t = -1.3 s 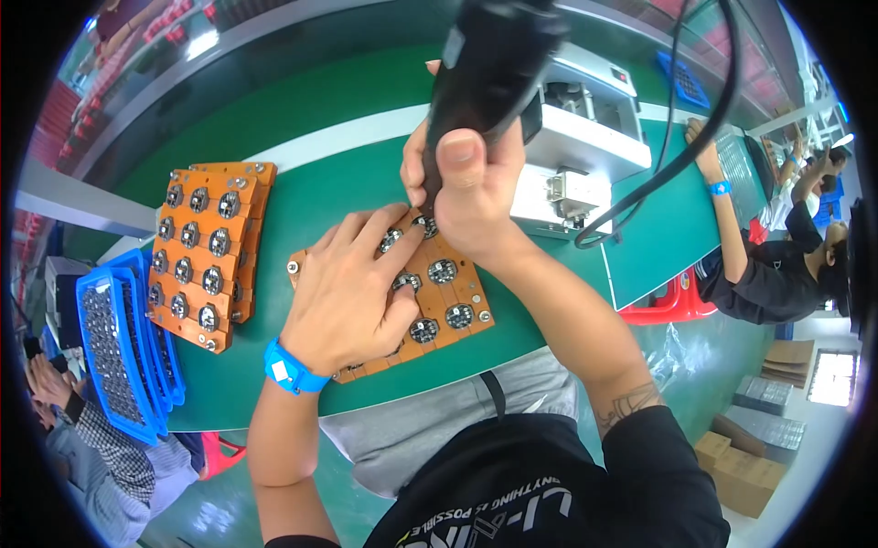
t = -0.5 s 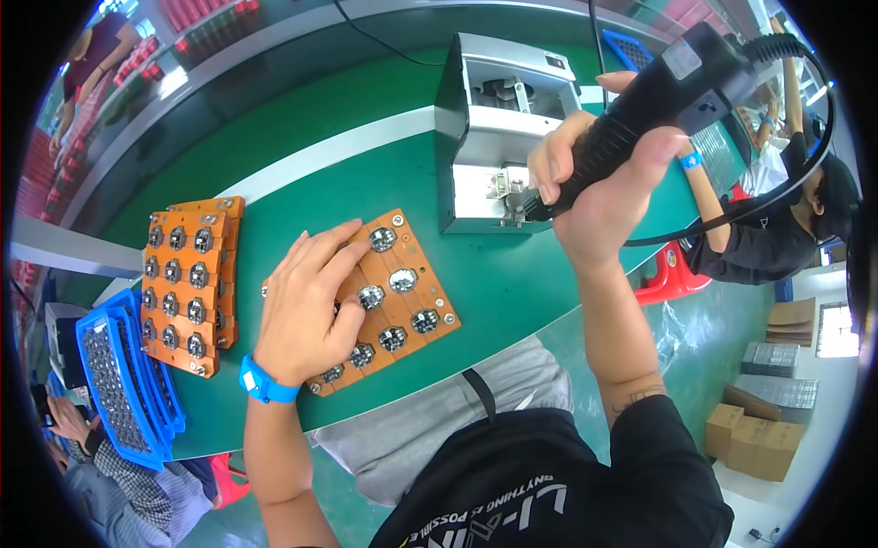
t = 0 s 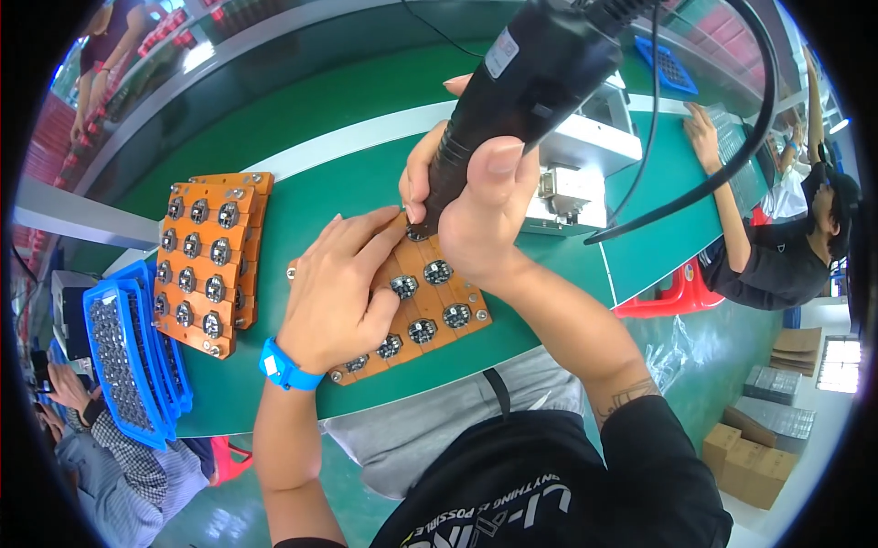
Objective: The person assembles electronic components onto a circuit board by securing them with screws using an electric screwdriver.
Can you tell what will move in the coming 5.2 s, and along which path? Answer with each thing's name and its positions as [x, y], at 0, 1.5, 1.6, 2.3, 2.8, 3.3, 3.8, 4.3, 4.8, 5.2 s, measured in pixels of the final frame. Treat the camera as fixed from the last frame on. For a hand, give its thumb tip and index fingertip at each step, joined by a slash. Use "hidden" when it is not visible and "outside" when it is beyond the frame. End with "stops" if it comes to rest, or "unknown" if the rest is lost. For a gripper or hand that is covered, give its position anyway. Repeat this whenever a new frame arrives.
black electric screwdriver: [510, 99] [701, 149] [700, 147] [460, 124] [442, 133] [399, 96] [720, 150] [646, 126] [412, 120] [356, 120]
left hand: [380, 289]/[398, 228] [352, 289]/[367, 247] [352, 290]/[367, 247] [351, 287]/[370, 250] [353, 290]/[368, 253] [353, 289]/[372, 252] [345, 289]/[361, 247] [335, 286]/[359, 245] [334, 286]/[358, 245] [336, 297]/[360, 262]
right hand: [530, 153]/[451, 81] [763, 190]/[672, 94] [759, 186]/[668, 95] [488, 180]/[404, 88] [449, 194]/[388, 100] [381, 149]/[352, 105] [790, 193]/[686, 74] [723, 154]/[589, 74] [414, 165]/[375, 106] [327, 183]/[328, 135]

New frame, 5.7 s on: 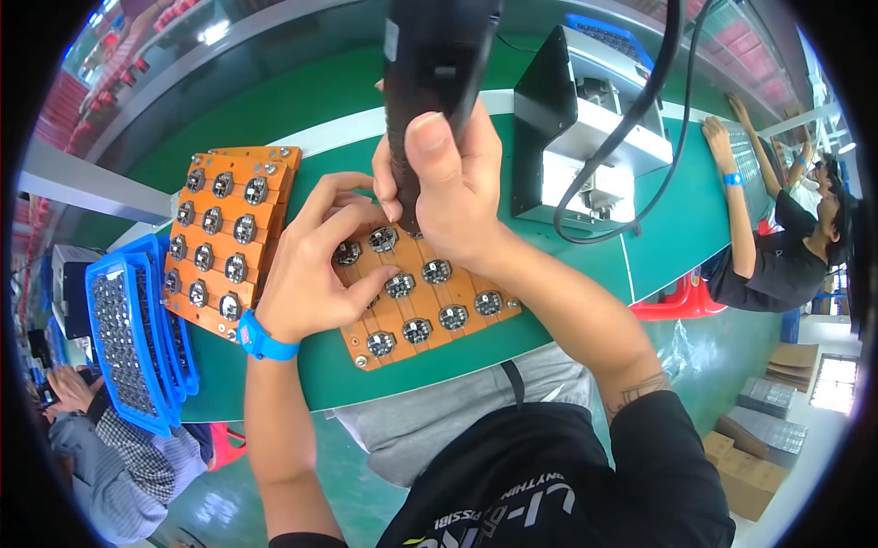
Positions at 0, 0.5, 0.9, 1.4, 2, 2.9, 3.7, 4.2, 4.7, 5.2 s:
black electric screwdriver: [429, 85] [745, 188] [751, 192] [712, 135] [595, 187] [491, 131] [719, 153] [590, 175] [523, 168] [506, 151]
left hand: [390, 270]/[387, 226] [377, 238]/[378, 231] [371, 245]/[371, 242] [374, 243]/[373, 237] [381, 245]/[374, 241] [365, 256]/[373, 239] [391, 294]/[410, 264] [391, 304]/[410, 275] [396, 306]/[414, 283] [402, 306]/[420, 280]
right hand: [403, 121]/[398, 102] [813, 249]/[740, 100] [798, 231]/[736, 127] [760, 153]/[681, 93] [645, 257]/[507, 127] [452, 202]/[427, 126] [772, 171]/[695, 98] [655, 264]/[502, 127] [530, 256]/[440, 152] [518, 239]/[437, 129]

